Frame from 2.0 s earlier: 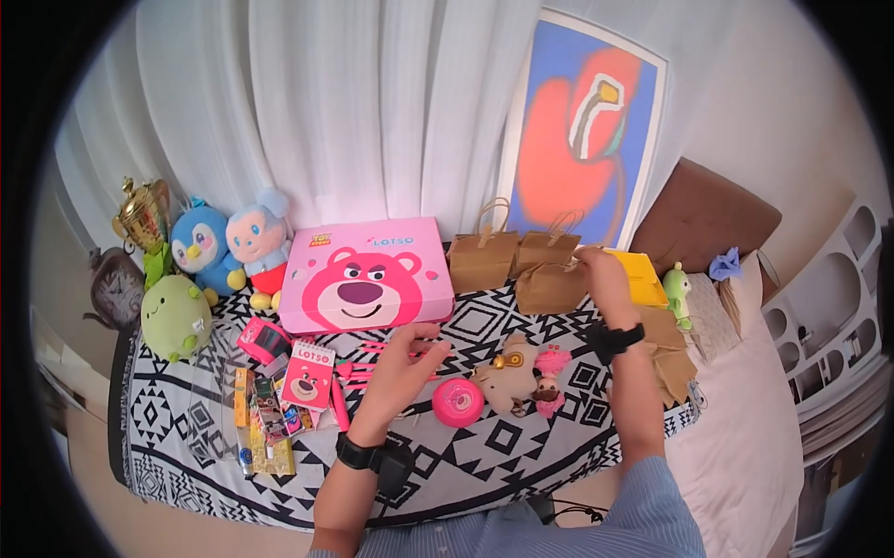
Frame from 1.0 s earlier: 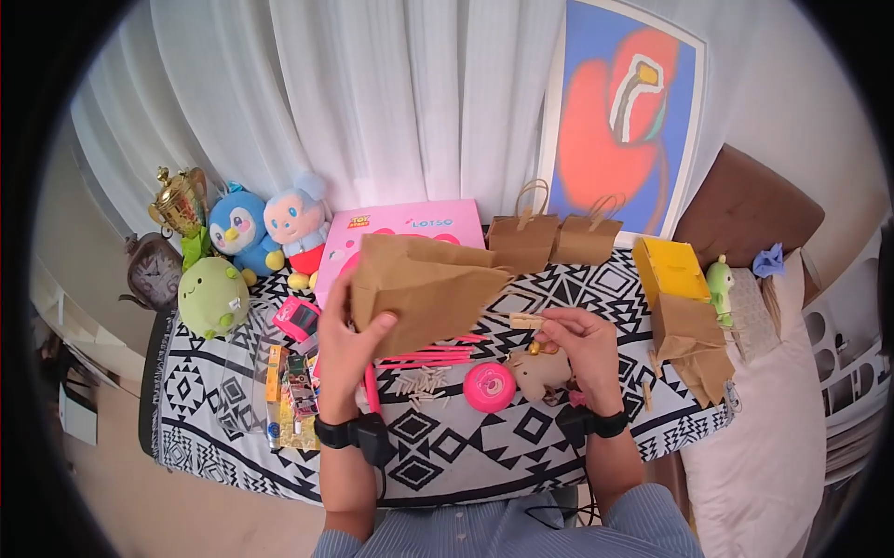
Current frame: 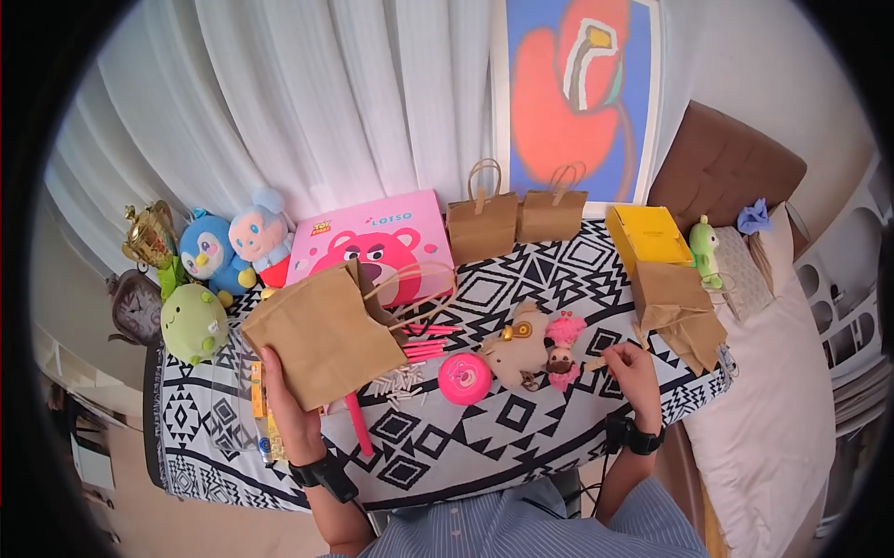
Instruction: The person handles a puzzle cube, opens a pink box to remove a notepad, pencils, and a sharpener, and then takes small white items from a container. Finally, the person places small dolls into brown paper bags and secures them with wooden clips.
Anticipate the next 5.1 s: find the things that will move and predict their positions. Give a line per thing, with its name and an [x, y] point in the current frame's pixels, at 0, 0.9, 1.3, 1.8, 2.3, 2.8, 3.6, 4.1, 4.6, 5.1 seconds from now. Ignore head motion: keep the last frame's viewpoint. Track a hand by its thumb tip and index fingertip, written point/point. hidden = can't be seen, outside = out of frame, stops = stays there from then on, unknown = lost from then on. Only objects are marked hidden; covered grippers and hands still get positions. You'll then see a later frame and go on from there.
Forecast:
brown paper bag: [324, 336] [463, 389] [385, 375] [341, 338] [398, 336] [563, 315] [678, 218] [661, 271] [572, 279] [538, 291]
brown-spotted beige plush toy: hidden hidden [488, 375] [612, 332] [592, 316] [594, 324] [598, 337] stops
left hand: [262, 350]/[280, 331] [420, 393]/[411, 356] [323, 382]/[330, 350] [285, 355]/[302, 335] [341, 354]/[356, 335] [453, 398]/[447, 347] [438, 391]/[438, 361] [446, 394]/[446, 371] [434, 388]/[436, 367] [422, 379]/[427, 366]
right hand: [605, 354]/[603, 354] [472, 405]/[462, 360] [466, 409]/[464, 343] [609, 338]/[633, 316] [596, 334]/[612, 310] [608, 317]/[604, 312] [704, 246]/[698, 247] [704, 270]/[698, 270] [618, 282]/[619, 282] [521, 242]/[526, 212]

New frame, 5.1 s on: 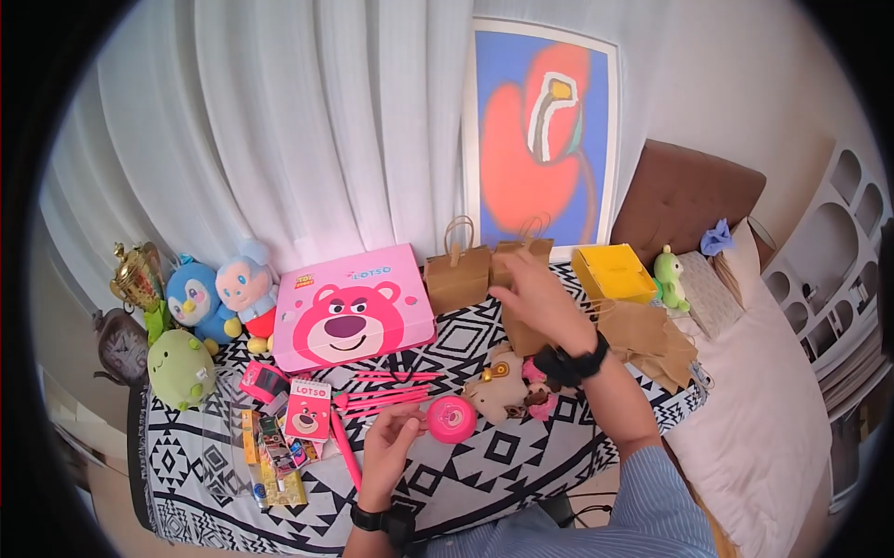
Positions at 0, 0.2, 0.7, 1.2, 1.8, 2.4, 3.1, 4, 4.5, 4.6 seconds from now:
brown paper bag: [457, 279] [452, 279] [457, 249] [383, 384] [317, 381] [304, 386] [308, 390] [409, 414] [441, 427] [444, 430]
wooden clothespin: [454, 257] [451, 253] [478, 219] [423, 356] [487, 406] [486, 472] [504, 453] hidden hidden hidden
left hand: [415, 420]/[418, 408] [408, 416]/[411, 407] [407, 418]/[404, 399] [355, 405]/[351, 386] [289, 410]/[299, 385] [282, 414]/[295, 386] [290, 411]/[308, 386] [354, 420]/[361, 400] [394, 431]/[391, 405] [396, 432]/[394, 408]
right hand: [496, 291]/[499, 263] [459, 260]/[457, 233] [472, 219]/[488, 218] [439, 346]/[426, 349] [497, 402]/[492, 400] [492, 464]/[488, 459] [516, 448]/[516, 443] [492, 431]/[479, 419] [457, 437]/[446, 409] [458, 434]/[449, 406]

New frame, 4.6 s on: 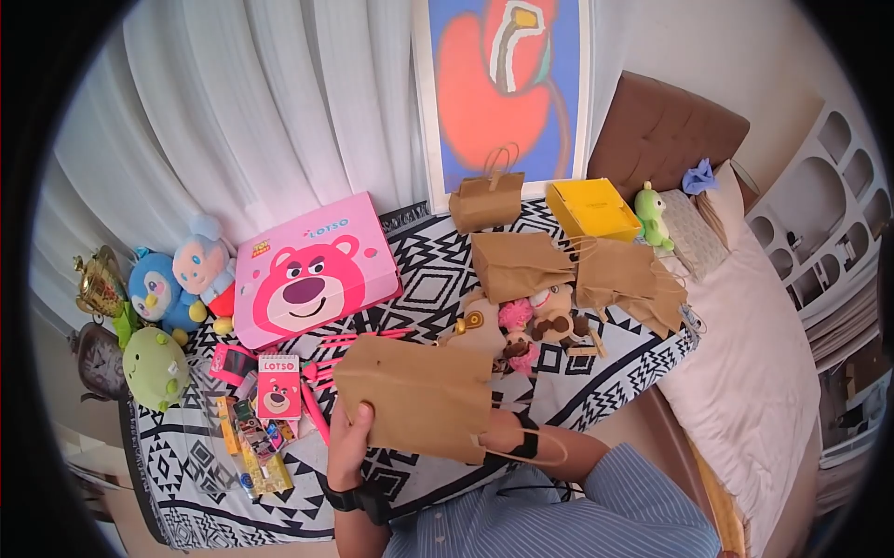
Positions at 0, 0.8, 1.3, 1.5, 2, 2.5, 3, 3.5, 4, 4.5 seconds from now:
brown paper bag: [415, 396] [241, 375] [255, 372] [288, 363] [387, 369] [624, 254] stops
wooden clothespin: [494, 180] [494, 180] [494, 180] [494, 180] [494, 180] [494, 180] [494, 180] [494, 180] [496, 171] [491, 153]
small doll in red dress: hidden [416, 365] [391, 346] [392, 346] [399, 342] [406, 339] stops
left hand: [361, 405]/[361, 375] [223, 411]/[231, 383] [229, 406]/[238, 375] [249, 395]/[264, 366] [372, 407]/[350, 370] [352, 405]/[345, 355] [356, 404]/[356, 360] [362, 401]/[369, 373] [367, 393]/[370, 372] [392, 397]/[393, 379]
right hand: [429, 401]/[414, 371] [409, 363]/[410, 337] [391, 366]/[389, 342] [400, 358]/[402, 331] [412, 386]/[411, 354] [639, 262]/[634, 262] [630, 280]/[614, 316] [509, 223]/[511, 202] [497, 180]/[499, 164] [494, 161]/[498, 149]

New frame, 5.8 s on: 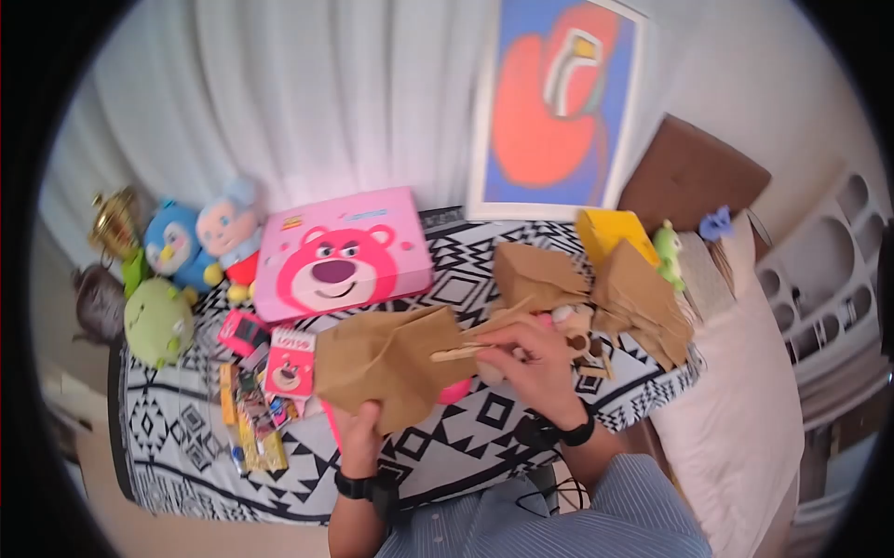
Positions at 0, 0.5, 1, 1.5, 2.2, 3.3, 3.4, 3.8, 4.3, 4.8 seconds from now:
brown paper bag: [391, 365] [353, 353] [360, 353] [428, 387] [449, 395] [409, 389] [375, 374] [308, 369] [301, 380] [330, 376]
wooden clothespin: [457, 353] [563, 366] [577, 390] stops
white and brown plush hamster: hidden hidden hidden hidden hidden hidden [471, 380] [489, 293] [464, 302] [458, 322]
left hand: [367, 407]/[351, 363] [304, 388]/[316, 357] [309, 380]/[324, 353] [370, 409]/[375, 368] [403, 421]/[403, 371] [349, 379]/[345, 346] [305, 377]/[316, 352] [246, 399]/[262, 371] [243, 409]/[255, 383] [270, 395]/[288, 370]
right hand: [484, 354]/[485, 339] [578, 379]/[583, 367] [588, 391]/[588, 385] [518, 402]/[513, 383] [501, 414]/[492, 391] [503, 387]/[516, 391] [520, 360]/[530, 383] [512, 310]/[521, 315] [481, 307]/[490, 325] [463, 359]/[483, 350]

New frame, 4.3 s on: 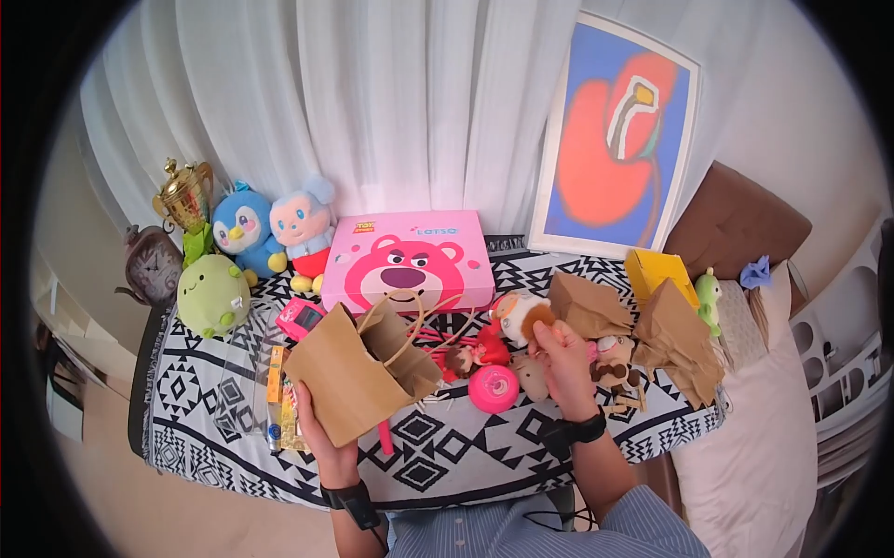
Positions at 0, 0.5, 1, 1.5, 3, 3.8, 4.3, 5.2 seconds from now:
brown paper bag: [358, 371] [386, 372] [508, 371] [578, 381] [674, 406] stops
white and brown plush hamster: [524, 319] [513, 338] [520, 341] [527, 344] stops
left hand: [299, 386]/[314, 365] [330, 377]/[350, 359] [501, 412]/[481, 376] [556, 439]/[550, 401] [503, 431]/[506, 424] [446, 474]/[447, 482] [451, 471]/[450, 476] [449, 458]/[448, 466]
right hand: [540, 325]/[546, 341] [516, 371]/[535, 365] [545, 403]/[581, 346] [609, 395]/[649, 367] [714, 427]/[707, 430] [452, 436]/[443, 422] [397, 423]/[394, 413] [415, 437]/[411, 436]

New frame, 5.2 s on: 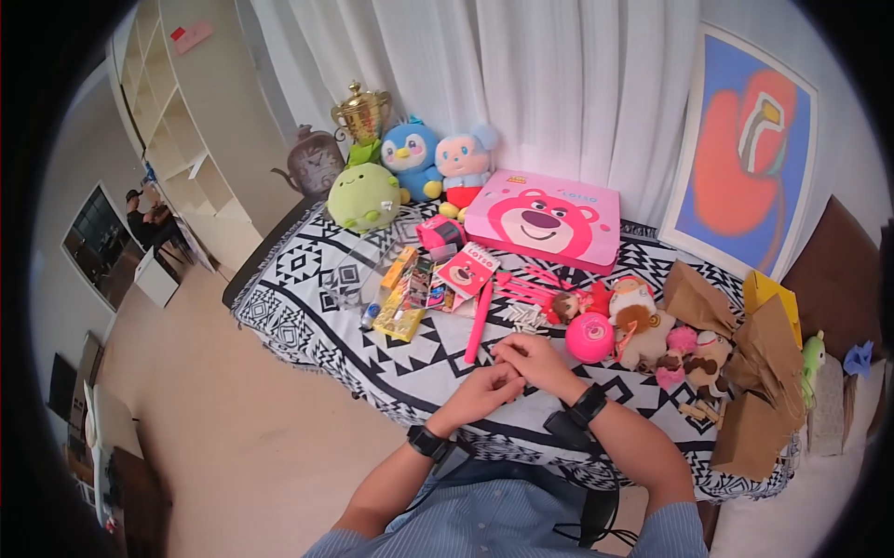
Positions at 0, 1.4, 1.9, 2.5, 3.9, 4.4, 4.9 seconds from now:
yellow patterned stationery packet: [402, 312] [402, 312] [402, 312] [388, 312] [462, 318] [505, 333] [494, 324]
left hand: [522, 382]/[517, 392] [520, 383]/[516, 389] [446, 297]/[429, 275] [431, 303]/[419, 268] [471, 297]/[458, 285] [500, 318]/[496, 288] [480, 310]/[477, 293]
right hand: [500, 350]/[496, 352] [520, 333]/[509, 332] [522, 334]/[512, 334] [524, 334]/[514, 332] [519, 337]/[511, 336] [513, 344]/[509, 327] [515, 345]/[513, 325]

